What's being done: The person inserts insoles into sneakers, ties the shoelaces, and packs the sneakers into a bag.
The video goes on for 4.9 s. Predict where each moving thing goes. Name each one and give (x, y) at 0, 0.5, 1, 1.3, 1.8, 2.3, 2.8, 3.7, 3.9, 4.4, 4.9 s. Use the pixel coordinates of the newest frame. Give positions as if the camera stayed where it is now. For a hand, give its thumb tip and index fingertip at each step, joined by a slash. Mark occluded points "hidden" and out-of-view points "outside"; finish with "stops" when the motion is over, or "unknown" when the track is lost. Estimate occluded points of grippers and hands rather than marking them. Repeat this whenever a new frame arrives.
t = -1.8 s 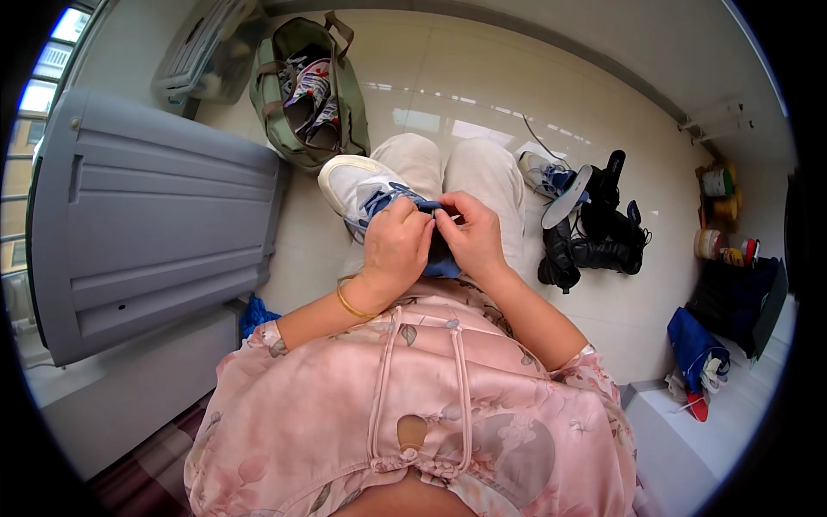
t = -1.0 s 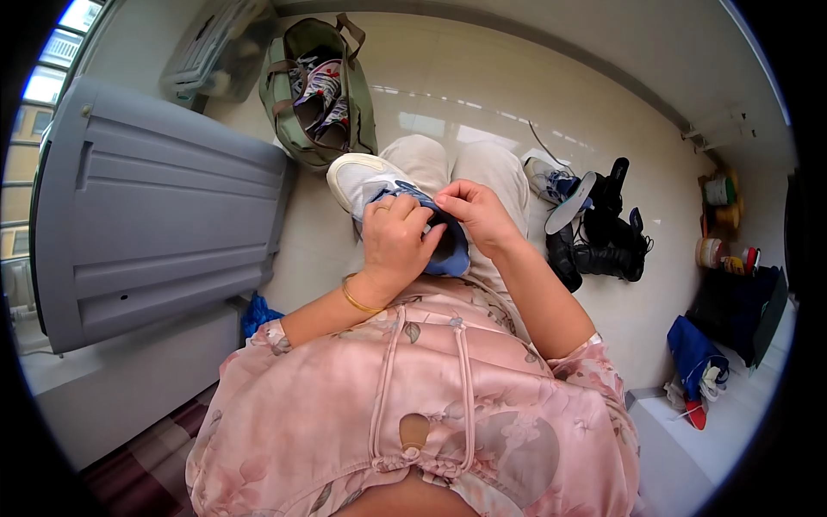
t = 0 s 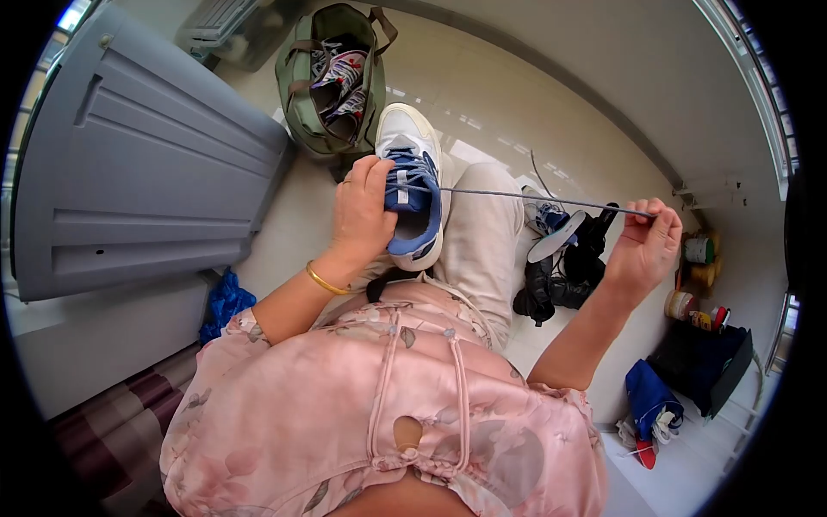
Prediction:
white and blue sneaker: (412, 185) (421, 210) (421, 206) (432, 207) (427, 212) (447, 245) (441, 225) (473, 250) (465, 249) (463, 236) (462, 241)
left hand: (388, 205)/(394, 165) (395, 220)/(397, 198) (376, 202)/(368, 210) (377, 210)/(363, 214) (347, 121)/(368, 152) (456, 121)/(511, 172) (472, 164)/(499, 174) (509, 205)/(510, 215) (507, 205)/(514, 208) (482, 201)/(491, 192) (489, 193)/(518, 179)
right hand: (658, 210)/(649, 209) (581, 216)/(601, 197) (479, 226)/(493, 245) (492, 223)/(505, 238) (557, 201)/(564, 201) (534, 257)/(538, 258) (547, 220)/(544, 221) (517, 197)/(507, 170) (521, 209)/(510, 176) (488, 207)/(483, 191) (522, 176)/(507, 175)

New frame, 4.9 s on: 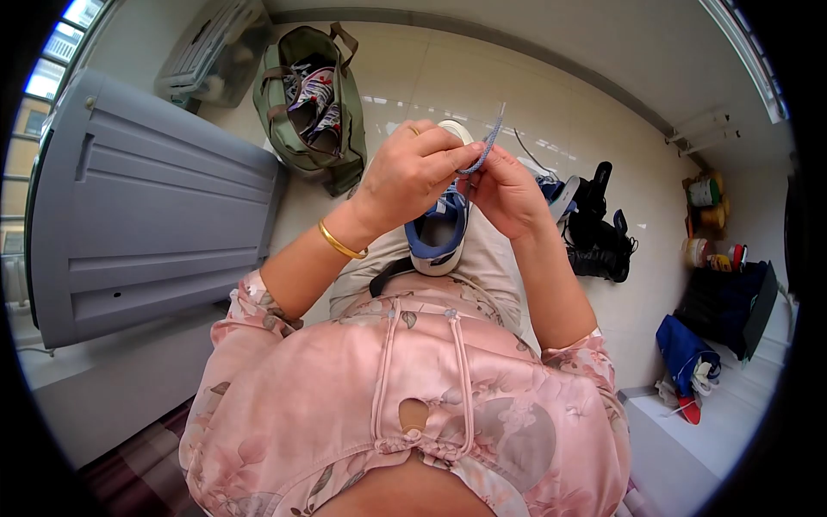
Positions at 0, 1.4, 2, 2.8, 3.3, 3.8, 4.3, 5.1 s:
white and blue sneaker: (439, 217) (437, 195) (436, 195) (437, 193) (430, 207) (432, 216) (435, 215) (437, 208)
left hand: (453, 166)/(476, 147) (386, 195)/(388, 165) (397, 193)/(401, 185) (386, 195)/(386, 206) (429, 164)/(439, 176) (447, 179)/(457, 181) (441, 173)/(440, 185) (441, 179)/(432, 173)
right hand: (486, 145)/(471, 147) (467, 177)/(473, 212) (463, 187)/(469, 200) (484, 175)/(482, 182) (445, 176)/(444, 169) (439, 166)/(439, 160) (448, 179)/(446, 172) (444, 193)/(449, 181)

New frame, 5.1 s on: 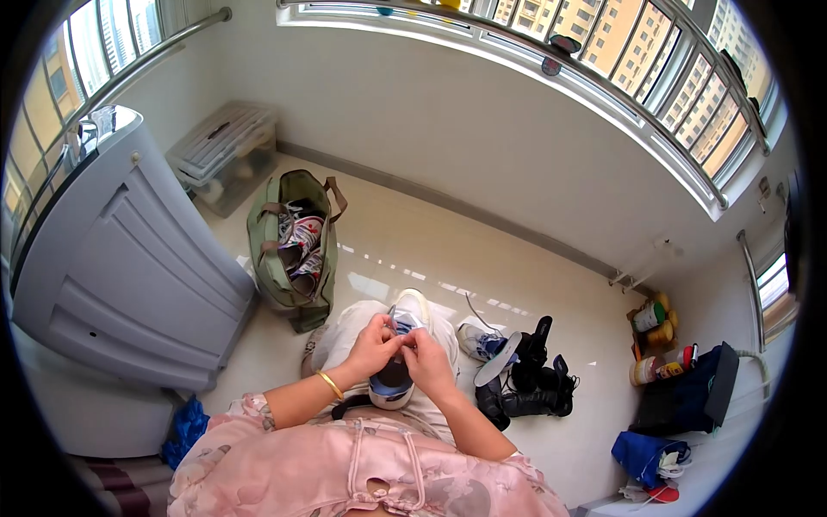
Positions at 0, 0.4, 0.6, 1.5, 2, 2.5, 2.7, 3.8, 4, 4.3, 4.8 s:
white and blue sneaker: (397, 357) (396, 355) (395, 357) (400, 335) (402, 338) (402, 334) (401, 337) (398, 348) stops
left hand: (402, 335)/(395, 330) (400, 338)/(392, 330) (399, 339)/(391, 332) (405, 358)/(401, 352) (397, 354)/(395, 348) (398, 352)/(396, 347) (401, 354)/(396, 349) (379, 363)/(374, 366) (381, 367)/(378, 367) (386, 370)/(380, 371) (381, 361)/(375, 361)
right hand: (404, 346)/(408, 337) (407, 342)/(408, 336) (407, 341)/(407, 336) (410, 344)/(408, 351) (410, 347)/(407, 347) (406, 344)/(405, 350) (407, 347)/(404, 352) (422, 345)/(420, 341) (415, 345)/(415, 343) (417, 349)/(419, 347) (409, 349)/(412, 362)

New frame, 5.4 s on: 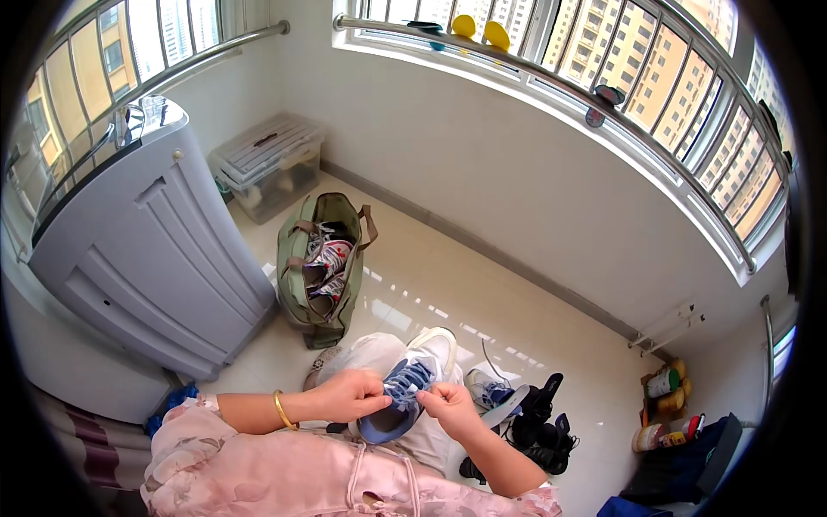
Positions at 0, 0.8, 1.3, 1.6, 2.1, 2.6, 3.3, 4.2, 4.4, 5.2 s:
white and blue sneaker: (408, 381) (420, 377) (388, 392) (389, 390) (384, 361) (389, 374) (388, 372) (355, 298) (339, 272) (306, 238)
left hand: (390, 403)/(371, 403) (311, 385)/(320, 388) (217, 501)/(220, 512) (218, 505)/(219, 516) (222, 500)/(223, 511) (224, 494)/(226, 506) (222, 473)/(228, 486) (287, 260)/(286, 249) (271, 254)/(268, 246) (275, 250)/(274, 241)
right hand: (417, 393)/(440, 409) (414, 388)/(421, 387) (383, 405)/(393, 396) (389, 399)/(397, 391) (402, 383)/(398, 375) (405, 394)/(403, 384) (412, 381)/(410, 370) (368, 286)/(371, 280) (347, 258)/(352, 256) (306, 236)/(311, 232)

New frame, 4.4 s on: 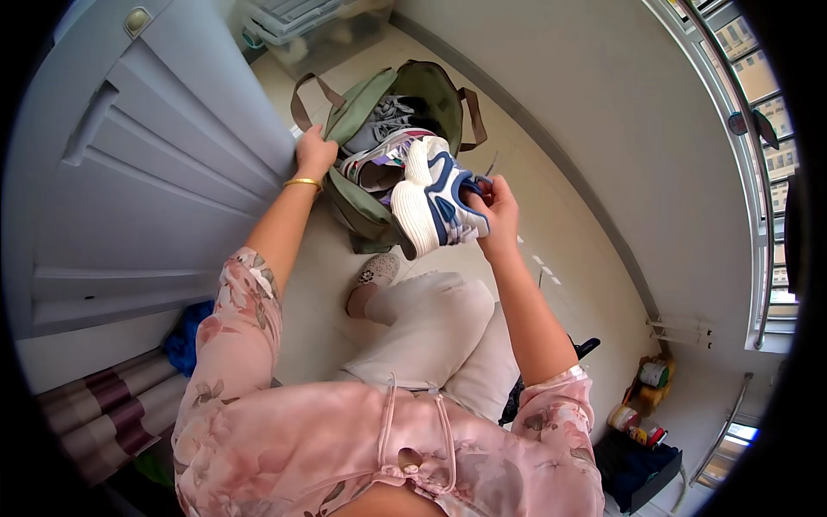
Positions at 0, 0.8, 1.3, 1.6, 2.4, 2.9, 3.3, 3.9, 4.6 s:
white and blue sneaker: (437, 196) (377, 119) (388, 116) stops
white and blue sneaker: (541, 338) (541, 338) (541, 338) (541, 338) (533, 332) (572, 315) (546, 368) (445, 370) (453, 398)
grey and turquoise insole: (548, 355) (548, 355) (548, 355) (548, 355) (548, 352) (558, 338) (537, 430) (535, 411) (482, 424)
olive green bag: (388, 149) (400, 149) (400, 152) (408, 157) (392, 151) stops
left hand: (326, 145)/(321, 129) (334, 139)/(331, 124) (394, 163)/(389, 145) (414, 172)/(405, 148) (469, 327)/(475, 297) (509, 354)/(523, 329) unknown
right hand: (467, 192)/(473, 191) (384, 122)/(391, 116) (445, 259)/(447, 251) (546, 351)/(547, 347) (538, 357)/(537, 356) (563, 344)/(561, 347) (558, 425)/(553, 429) (547, 421)/(540, 410) (497, 428)/(502, 418)

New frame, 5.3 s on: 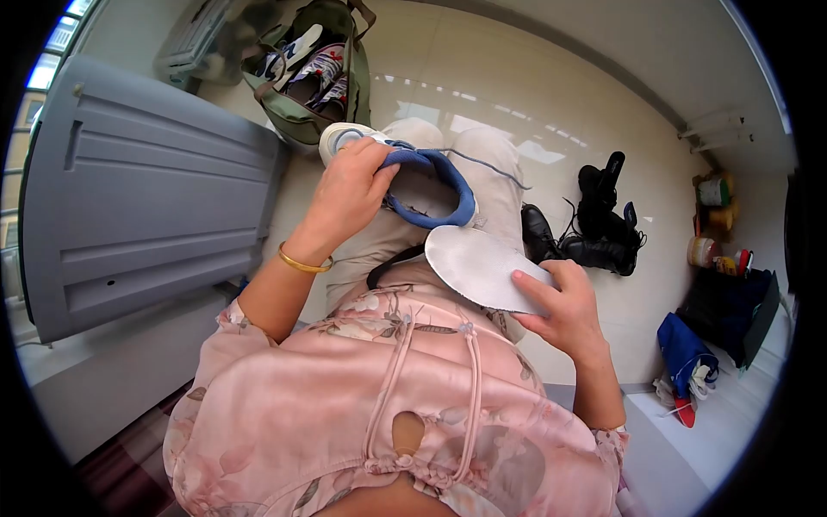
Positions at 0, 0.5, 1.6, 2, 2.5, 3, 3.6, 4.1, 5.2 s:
white and blue sneaker: (401, 174) (395, 179) (395, 165) (396, 184) (400, 178) (403, 187) (384, 179) (374, 169) (377, 175)
grey and turquoise insole: (488, 271) (485, 233) (469, 217) hidden hidden hidden (412, 198) hidden hidden
left hand: (393, 168)/(392, 159) (399, 179)/(401, 172) (417, 171)/(415, 169) (334, 115)/(354, 111) (342, 115)/(372, 115) (371, 134)/(369, 125) (331, 126)/(332, 122) (414, 208)/(417, 196) (418, 221)/(409, 216)
right hand: (516, 314)/(520, 274) (528, 291)/(535, 268) (412, 203)/(413, 197) (410, 206)/(401, 190) (399, 196)/(392, 181) (397, 202)/(387, 185) (444, 231)/(459, 210) (422, 213)/(444, 239) (425, 232)/(430, 255)

